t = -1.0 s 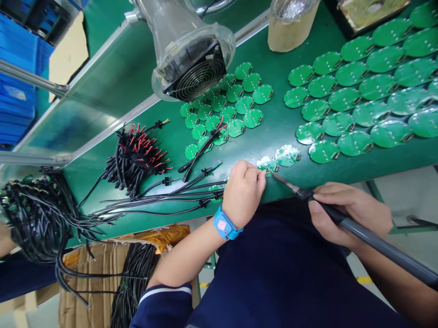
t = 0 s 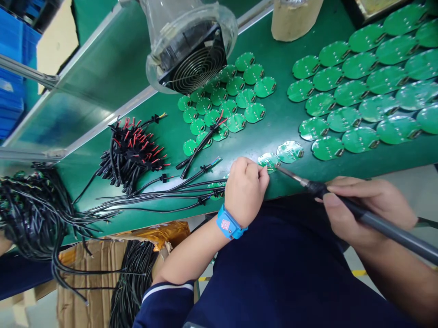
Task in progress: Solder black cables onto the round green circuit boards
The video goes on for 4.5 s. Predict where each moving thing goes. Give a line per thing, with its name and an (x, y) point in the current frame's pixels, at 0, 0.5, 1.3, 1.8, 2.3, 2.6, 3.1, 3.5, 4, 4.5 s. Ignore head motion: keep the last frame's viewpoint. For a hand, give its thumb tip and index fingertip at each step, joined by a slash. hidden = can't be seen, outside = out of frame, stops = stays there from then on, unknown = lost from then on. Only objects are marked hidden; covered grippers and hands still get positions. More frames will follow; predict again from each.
soldering iron: (357, 212) (355, 210) (371, 185) (410, 200) (409, 208) (407, 208) (402, 208) (391, 211) (398, 198) (390, 200)
long black cable: (190, 195) (188, 194) (178, 197) hidden hidden hidden hidden hidden hidden hidden
long black cable: (163, 192) (163, 192) (163, 192) (154, 196) (200, 186) (200, 187) (201, 186) stops
left hand: (265, 169)/(263, 175) (263, 167)/(262, 171) (248, 163)/(242, 157) (225, 155)/(229, 157) (286, 160)/(284, 165) (286, 160)/(284, 165) (285, 160)/(284, 165) (284, 160)/(284, 165) (283, 157)/(282, 162) (280, 156)/(281, 162)
right hand: (318, 195)/(323, 193) (306, 191)/(315, 184) (349, 176)/(359, 179) (364, 182)/(380, 179) (345, 189)/(362, 183) (342, 186)/(357, 182) (344, 186)/(355, 181) (333, 185)/(344, 179) (336, 178)/(350, 172) (331, 180)/(344, 173)

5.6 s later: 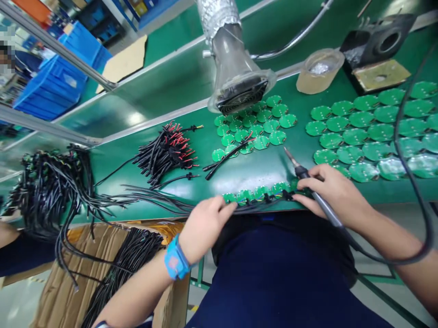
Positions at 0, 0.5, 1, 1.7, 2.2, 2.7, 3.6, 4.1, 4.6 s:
soldering iron: (317, 194) (318, 207) (308, 203) (292, 196) (291, 195) (290, 194) (290, 189) (289, 191) (292, 188)
long black cable: (222, 210) (217, 226) (183, 219) stops
short black cable with red wire: hidden hidden (177, 172) (200, 203) stops
left hand: (225, 213)/(239, 202) (212, 207)/(214, 193) (192, 180)/(194, 179) (230, 198)/(230, 202) stops

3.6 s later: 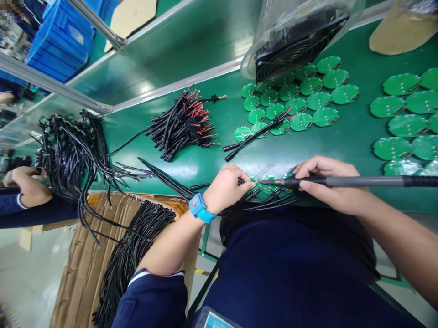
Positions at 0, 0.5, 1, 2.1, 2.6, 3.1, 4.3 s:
soldering iron: (339, 182) (336, 184) (342, 181) (375, 173) (404, 170) (385, 176) (374, 174)
short black cable with red wire: (218, 184) (218, 185) (220, 187) (222, 187) (227, 186) (235, 185) (235, 185)
short black cable with red wire: (255, 136) (255, 136) (255, 136) (255, 136) (259, 128) (247, 185) (241, 183)
left hand: (254, 184)/(251, 188) (253, 183)/(252, 187) (253, 184)/(252, 188) (254, 186)/(250, 191) (289, 117)/(288, 116) (280, 182)/(279, 184) (275, 181)/(274, 187)
right hand: (299, 182)/(300, 179) (298, 184)/(298, 180) (302, 182)/(303, 178) (338, 166)/(344, 159) (373, 150)/(384, 143) (336, 173)/(335, 171) (329, 174)/(328, 174)

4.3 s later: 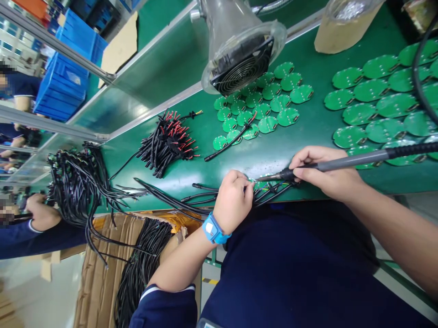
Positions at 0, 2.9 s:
soldering iron: (328, 166) (368, 164)
left hand: (252, 184)/(252, 189) (202, 145)/(210, 131)
right hand: (293, 171)/(293, 171) (333, 160)/(337, 154)

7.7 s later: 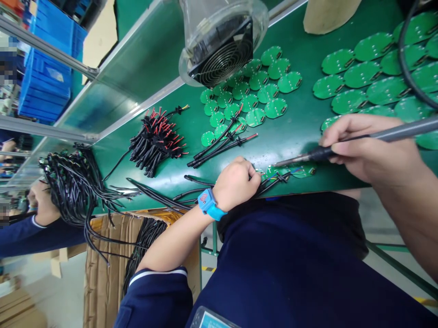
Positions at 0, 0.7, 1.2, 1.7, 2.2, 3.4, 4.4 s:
soldering iron: (356, 143) (382, 173) (382, 178) (376, 179) (389, 174) (394, 177) outside
short black cable with red wire: (225, 148) (224, 148) (246, 173) (246, 174) (245, 173) (248, 172) (239, 176)
short black cable with red wire: (215, 149) (215, 149) (215, 149) (215, 149) (215, 149) (215, 149) (265, 165)
left hand: (257, 174)/(252, 182) (251, 135)/(248, 135) (279, 167)/(277, 173) (277, 166)/(275, 173) (277, 167)/(274, 173) (275, 167)/(274, 176) (298, 157)/(296, 159)
right hand: (330, 147)/(329, 145) (334, 168)/(351, 160) (335, 174)/(348, 171) (331, 175)/(343, 171) (341, 167)/(355, 167) (349, 169)/(361, 164) (402, 171)/(428, 167)

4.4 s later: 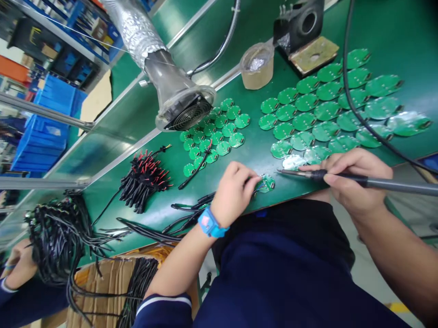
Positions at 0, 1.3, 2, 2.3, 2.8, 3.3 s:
soldering iron: (356, 180) hidden (340, 182) (339, 184) (342, 179) (360, 169)
left hand: (256, 178)/(255, 179) (268, 180)/(263, 184) stops

